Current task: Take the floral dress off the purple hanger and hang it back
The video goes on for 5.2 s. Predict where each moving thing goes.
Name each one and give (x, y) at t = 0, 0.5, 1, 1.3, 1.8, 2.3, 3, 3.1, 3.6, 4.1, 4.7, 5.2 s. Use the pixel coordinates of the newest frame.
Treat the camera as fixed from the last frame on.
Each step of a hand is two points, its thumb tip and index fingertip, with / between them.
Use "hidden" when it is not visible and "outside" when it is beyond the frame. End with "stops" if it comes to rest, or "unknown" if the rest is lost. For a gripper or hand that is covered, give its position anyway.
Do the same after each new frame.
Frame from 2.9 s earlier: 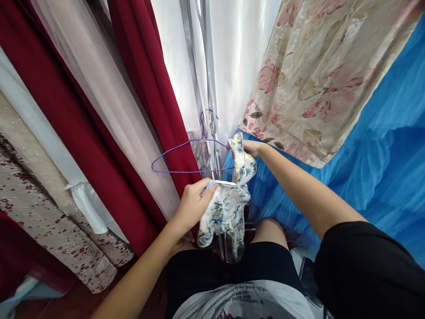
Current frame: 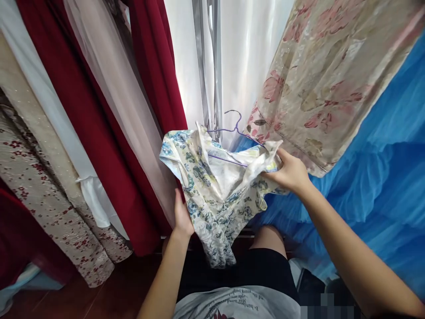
white dress with blue floral print: (216, 195) (219, 197) (224, 199) (222, 196) (220, 200) (227, 195) (220, 189) (221, 190) (224, 192) (226, 193) (221, 186) (241, 194)
purple wire hanger: (232, 144) (221, 147) (223, 153) (223, 143) stops
left hand: (179, 189)/(201, 186) (214, 218)/(209, 209) (222, 231)/(219, 222) (221, 236)/(217, 221) (218, 240)/(213, 225) (221, 228)/(220, 226) (225, 233)/(231, 226) (225, 234)/(231, 227) (228, 222)/(231, 222) (226, 156)/(228, 158) (171, 154)/(171, 159) (215, 189)/(216, 192)
right hand: (260, 173)/(266, 154) (259, 164)/(259, 140) (257, 179)/(259, 157) (227, 215)/(230, 225) (231, 216)/(234, 226) (229, 225)/(234, 233) (226, 158)/(231, 159) (225, 154)/(229, 155) (229, 155)/(229, 159) (228, 161)/(236, 167) (225, 187)/(231, 190) (265, 195)/(271, 200)

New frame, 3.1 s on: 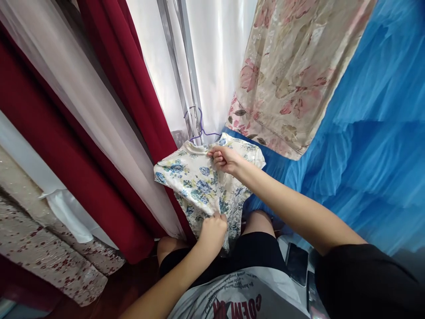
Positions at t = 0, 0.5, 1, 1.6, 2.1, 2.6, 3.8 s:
white dress with blue floral print: (209, 186) (211, 188) (213, 189) (208, 181) (228, 187) (232, 224) (203, 196)
left hand: (217, 228)/(222, 220) (219, 216)/(222, 215) (208, 151)/(211, 153) (152, 156)/(152, 161) (203, 186)/(204, 188) (242, 194)/(244, 195) (156, 178)/(160, 180)
right hand: (207, 149)/(212, 149) (211, 150)/(211, 154) (211, 156)/(219, 161) (211, 182)/(218, 184) (251, 184)/(257, 188) (236, 191)/(226, 199) (220, 160)/(220, 161)

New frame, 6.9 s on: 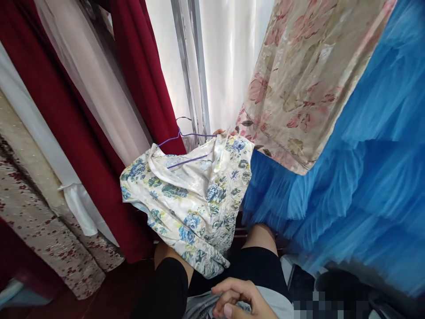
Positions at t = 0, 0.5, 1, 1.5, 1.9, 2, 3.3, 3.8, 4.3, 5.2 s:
white dress with blue floral print: hidden hidden (194, 207) (200, 203) (205, 197) (207, 195) (198, 189) (221, 205) (219, 242) (223, 192)
right hand: (225, 310)/(214, 289) (218, 302)/(211, 289) (214, 217)/(219, 223) (222, 213)/(228, 223) (206, 226)/(212, 234) (205, 217)/(212, 226) (202, 187)/(209, 192) (234, 204)/(239, 213) (219, 219)/(215, 215) (219, 146)/(221, 146)

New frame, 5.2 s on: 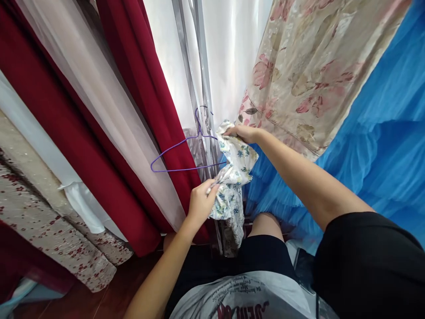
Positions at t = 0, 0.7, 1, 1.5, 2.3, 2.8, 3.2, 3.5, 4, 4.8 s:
white dress with blue floral print: (231, 184) (213, 186) (213, 190) (217, 184) (155, 262) (213, 191) stops
purple wire hanger: (199, 149) (203, 145) (203, 148) (204, 133) (152, 217) (223, 135) (218, 137) (213, 142) (213, 139) (218, 146)
left hand: (219, 186)/(220, 186) (154, 164)/(158, 163) (174, 149)/(171, 148) (177, 142)/(177, 150) (168, 146)/(181, 175) (175, 163)/(197, 164) (196, 189)/(194, 183) (202, 207)/(196, 198) (208, 216)/(201, 205) (212, 226)/(209, 215)
right hand: (224, 137)/(226, 137) (230, 141)/(231, 134) (233, 142)/(235, 139) (257, 120)/(253, 126) (220, 204)/(201, 167) (250, 157)/(252, 132) (246, 155)/(248, 130) (248, 161)/(243, 133) (257, 154)/(248, 129) (222, 202)/(226, 212)

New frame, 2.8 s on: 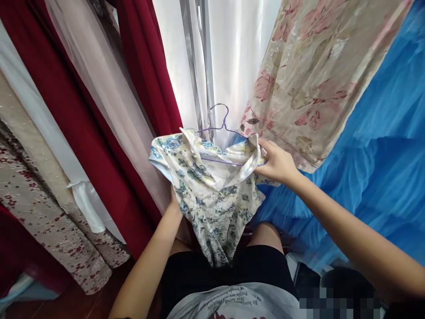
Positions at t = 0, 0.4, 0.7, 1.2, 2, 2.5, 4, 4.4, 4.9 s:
white dress with blue floral print: (211, 195) (212, 194) (212, 198) (214, 194) (215, 196) (213, 197) (220, 193) (222, 192) (228, 191)
purple wire hanger: (222, 143) (219, 144) (215, 148) (214, 146) (214, 153) stops
left hand: (177, 167)/(197, 169) (195, 193)/(194, 187) (200, 210)/(195, 202) (206, 221)/(200, 208) (209, 231)/(207, 220) (208, 232)/(204, 223) (213, 174)/(216, 167) (211, 145)/(213, 149) (181, 187)/(180, 193)
right hand: (249, 164)/(252, 140) (245, 162)/(248, 138) (247, 168)/(242, 141) (256, 162)/(247, 137) (220, 207)/(223, 217) (228, 210)/(232, 219) (226, 157)/(227, 163) (222, 165)/(226, 170) (228, 193)/(231, 199)

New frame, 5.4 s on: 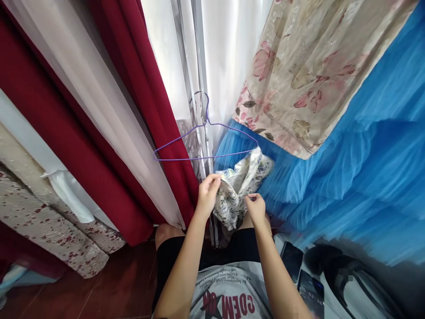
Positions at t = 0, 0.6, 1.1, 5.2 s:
white dress with blue floral print: (236, 188) (228, 229) (221, 213) hidden
left hand: (220, 178)/(222, 180) (222, 200)/(229, 216) (182, 207)/(179, 207) unknown
right hand: (245, 194)/(249, 196) (233, 190)/(223, 209) (250, 190)/(248, 188) (224, 222)/(220, 217)

